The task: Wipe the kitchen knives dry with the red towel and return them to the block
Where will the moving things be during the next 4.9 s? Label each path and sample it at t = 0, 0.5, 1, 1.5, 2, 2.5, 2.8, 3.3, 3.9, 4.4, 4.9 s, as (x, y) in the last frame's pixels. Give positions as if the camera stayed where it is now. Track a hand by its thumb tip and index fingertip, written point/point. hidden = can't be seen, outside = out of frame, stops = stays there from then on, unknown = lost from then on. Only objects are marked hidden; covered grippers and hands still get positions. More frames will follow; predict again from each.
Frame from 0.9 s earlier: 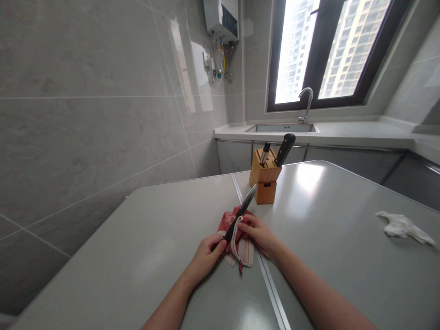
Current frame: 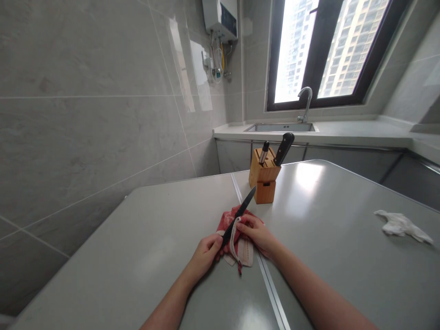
small black-handled knife: (240, 214) (233, 228) (239, 216) (241, 218) (237, 211) (231, 211) (234, 211) stops
left hand: (222, 236)/(225, 251) (230, 247)/(222, 253) (233, 256)/(221, 253) (225, 242)/(228, 251) (227, 243)/(226, 258) (231, 248)/(232, 252) (231, 246)/(233, 251) (227, 242)/(227, 255) (229, 244)/(225, 257) (228, 241)/(226, 253) (225, 239)/(224, 254)
right hand: (237, 224)/(238, 226) (238, 225)/(237, 225) (233, 234)/(233, 231) (230, 236)/(232, 235) (231, 232)/(233, 232) (228, 246)/(226, 235) (229, 241)/(230, 237) (229, 238)/(231, 237) (235, 224)/(236, 225) stops

